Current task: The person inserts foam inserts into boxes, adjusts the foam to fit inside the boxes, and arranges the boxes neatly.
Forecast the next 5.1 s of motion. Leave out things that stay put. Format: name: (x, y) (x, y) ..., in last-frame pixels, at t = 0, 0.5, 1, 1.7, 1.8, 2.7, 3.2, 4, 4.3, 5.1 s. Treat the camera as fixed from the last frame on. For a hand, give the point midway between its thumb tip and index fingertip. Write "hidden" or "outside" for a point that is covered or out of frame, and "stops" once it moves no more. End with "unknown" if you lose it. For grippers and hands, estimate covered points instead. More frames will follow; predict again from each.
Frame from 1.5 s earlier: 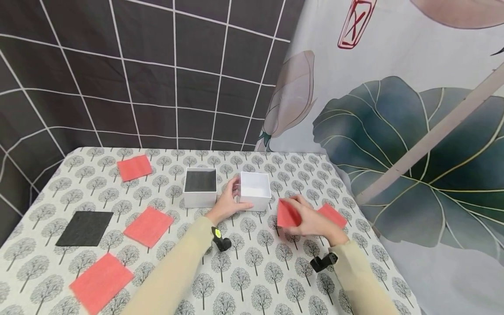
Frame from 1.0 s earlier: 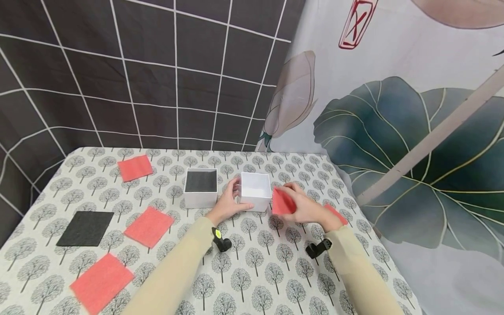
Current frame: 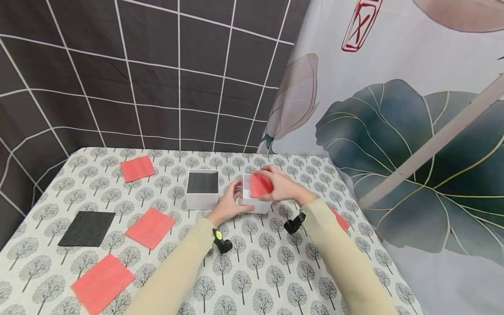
right hand: (261, 186) (252, 187) (251, 185) (250, 187) (250, 187) (271, 185) (269, 188) (269, 184) (275, 184) (296, 190)

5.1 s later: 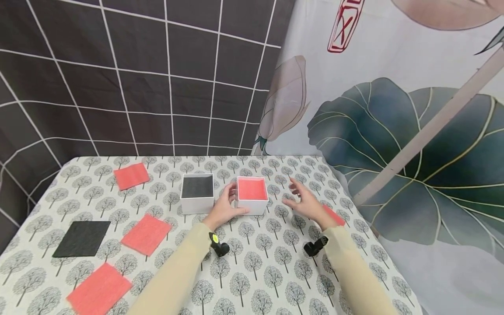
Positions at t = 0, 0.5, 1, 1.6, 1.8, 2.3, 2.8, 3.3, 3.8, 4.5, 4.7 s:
red foam square: (335, 217) (335, 217) (335, 217) (325, 219) (324, 219) (322, 217) (324, 215) (320, 208) (313, 202) (301, 196) (297, 196)
right hand: (290, 190) (306, 199) (321, 206) (330, 217) (330, 222) (329, 222) (332, 219) (327, 210) (320, 203) (310, 198) (307, 197)

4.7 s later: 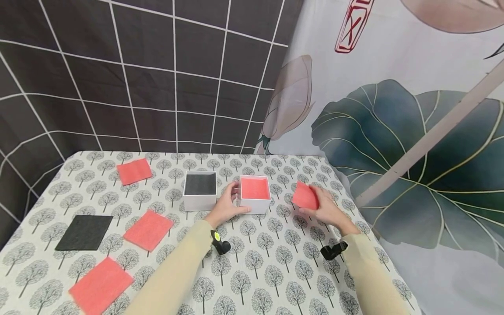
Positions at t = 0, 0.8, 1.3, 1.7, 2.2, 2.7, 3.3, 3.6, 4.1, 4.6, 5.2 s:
red foam square: (305, 197) (291, 193) (279, 192) (271, 189) (263, 188) (256, 186) stops
right hand: (309, 197) (293, 194) (281, 192) (273, 190) (264, 188) (257, 187) (254, 187) (254, 187) (260, 183) (266, 186) (263, 188)

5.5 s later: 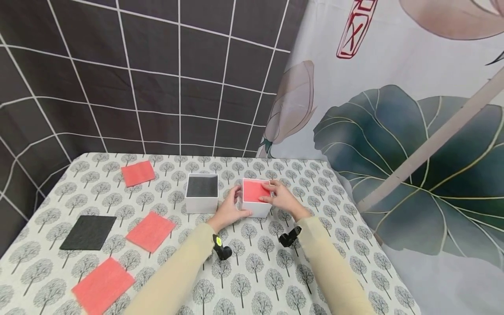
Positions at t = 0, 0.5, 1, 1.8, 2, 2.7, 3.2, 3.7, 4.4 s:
red foam square: (150, 232) (150, 232) (150, 232) (150, 232) (150, 232) (157, 228) (159, 228) (162, 227) (189, 227)
left hand: (249, 199) (248, 195) (244, 204) (215, 220) (201, 222) (162, 231) (159, 231) (159, 231) (189, 228)
right hand: (264, 191) (271, 180) (273, 190) (266, 195) stops

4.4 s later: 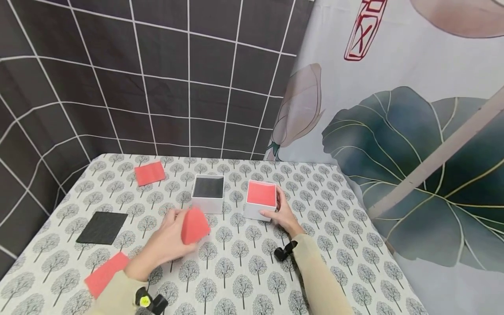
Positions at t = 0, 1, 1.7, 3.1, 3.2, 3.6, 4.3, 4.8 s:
red foam square: (194, 226) (236, 221) (253, 201) (265, 192) (265, 192) (267, 195) (264, 193) (261, 193)
left hand: (194, 227) (236, 222) (252, 203) (267, 192) (268, 193) (274, 194) (267, 188) (254, 188)

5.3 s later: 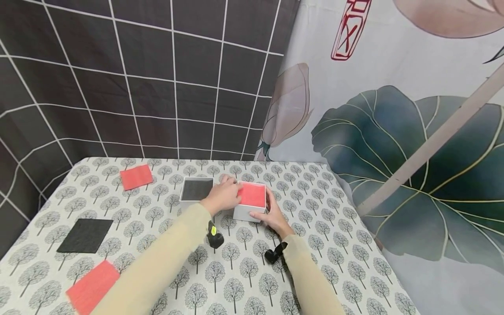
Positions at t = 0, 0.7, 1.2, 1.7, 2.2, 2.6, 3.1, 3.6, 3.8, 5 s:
red foam square: (93, 286) (93, 286) (93, 286) (93, 286) (93, 286) (93, 286) (93, 286) (93, 286) (93, 286) (105, 280)
left hand: (245, 190) (245, 190) (241, 193) (233, 200) (219, 211) (202, 216) (177, 226) (150, 241) (142, 245) (111, 277)

